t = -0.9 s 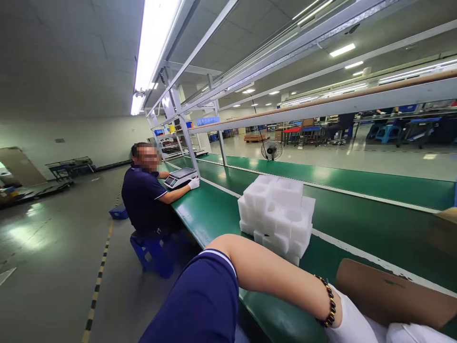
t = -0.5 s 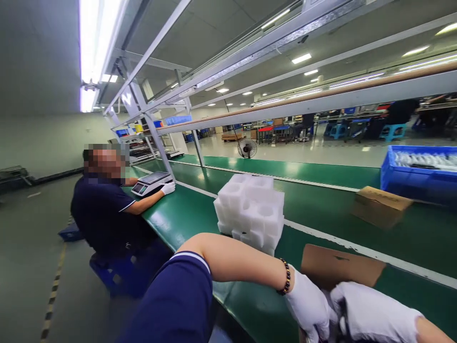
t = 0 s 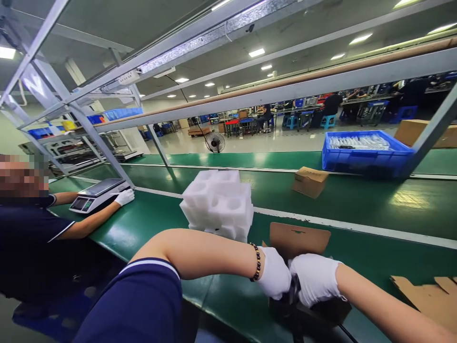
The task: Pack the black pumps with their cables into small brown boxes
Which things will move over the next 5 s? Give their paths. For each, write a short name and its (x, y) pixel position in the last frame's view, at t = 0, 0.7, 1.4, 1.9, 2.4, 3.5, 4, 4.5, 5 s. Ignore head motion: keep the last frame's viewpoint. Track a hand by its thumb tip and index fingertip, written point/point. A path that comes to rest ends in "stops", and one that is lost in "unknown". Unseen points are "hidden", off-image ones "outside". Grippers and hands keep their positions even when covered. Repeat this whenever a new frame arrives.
small brown cardboard box: (303, 272) (304, 273) (302, 268) (301, 270) (299, 270) (295, 254) (296, 250) (294, 253) (292, 257)
black pump with cable: (294, 291) (296, 290) (299, 290) (303, 284) (307, 293) (299, 273) (311, 266) (294, 264) (280, 255)
left hand: (277, 296)/(270, 290) (281, 285)/(281, 277) (271, 288)/(270, 289) (266, 287)/(265, 288) (280, 298)/(279, 297) (306, 290)/(302, 284) (310, 286)/(302, 279) unknown
right hand: (310, 301)/(303, 295) (310, 300)/(310, 292) (308, 304)/(306, 292) (306, 296)/(303, 286) (304, 264)/(298, 249) (311, 262)/(304, 255) (368, 307)/(348, 299) (320, 251)/(301, 240) (291, 250)/(288, 245)

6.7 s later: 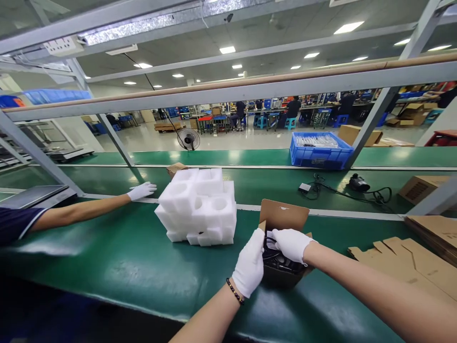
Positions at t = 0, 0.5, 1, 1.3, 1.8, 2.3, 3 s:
small brown cardboard box: (283, 248) (273, 240) (272, 232) (275, 235) (279, 252) (275, 246) (276, 245)
left hand: (258, 248)/(262, 230) (301, 307)/(288, 265) (283, 280)/(285, 257) (287, 284)/(290, 259) (266, 246)/(271, 241) (261, 265)/(265, 252) (271, 238)/(273, 235)
right hand: (279, 245)/(274, 243) (307, 237)/(300, 226) (286, 241)/(288, 225) (284, 235)/(286, 225) (294, 268)/(289, 243) (299, 269)/(294, 257) (284, 266)/(278, 255)

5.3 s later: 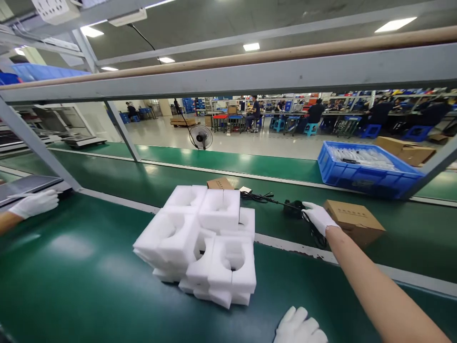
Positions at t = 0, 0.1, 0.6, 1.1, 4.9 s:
black pump with cable: (296, 209) (304, 229) (358, 320) outside outside
left hand: outside/(320, 339) outside/(321, 334) (311, 331)/(306, 302) outside outside
right hand: (302, 212)/(301, 204) (314, 218)/(309, 209) (386, 338)/(360, 313) outside unknown

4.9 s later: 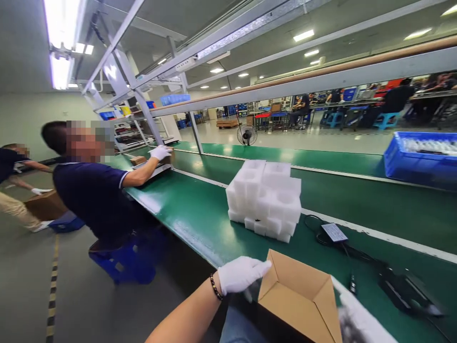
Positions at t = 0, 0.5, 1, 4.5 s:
black pump with cable: (407, 290) (407, 290) (407, 290) (376, 314)
small brown cardboard box: (300, 300) (348, 295) (314, 276) (361, 258)
left hand: (272, 261)/(268, 272) (280, 264)/(283, 275) (273, 248)/(269, 247) unknown

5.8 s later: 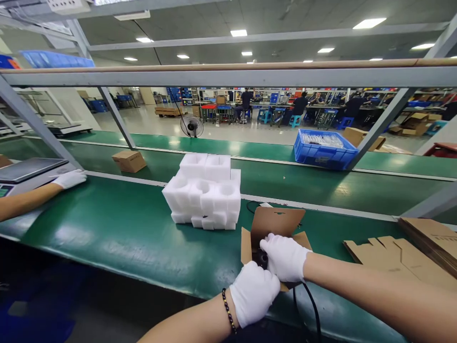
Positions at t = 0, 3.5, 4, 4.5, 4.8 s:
black pump with cable: (263, 259) (272, 254) (271, 255) (271, 258) (274, 260)
left hand: (267, 287)/(268, 288) (261, 227)/(270, 226) (260, 232)/(264, 233) (261, 244)/(276, 229) (273, 256)/(288, 251)

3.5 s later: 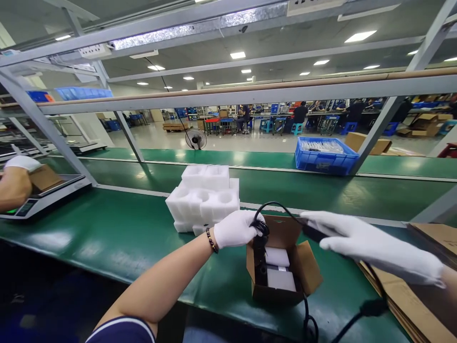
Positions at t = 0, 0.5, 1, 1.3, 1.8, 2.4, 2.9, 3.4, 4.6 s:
black pump with cable: (266, 259) (267, 262) (268, 265) (269, 267) (277, 272) (277, 271) (273, 264) (273, 263) (259, 246)
small brown cardboard box: (278, 265) (278, 265) (278, 265) (278, 265) (278, 265) (278, 265) (278, 265) (278, 265) (264, 248)
left hand: (254, 233)/(264, 232) (256, 239)/(260, 239) (258, 250)/(273, 236) (266, 261)/(284, 258) (269, 262)/(264, 259) (263, 272)/(263, 268) (255, 283)/(251, 273) (269, 306)/(257, 281) (267, 295)/(251, 283)

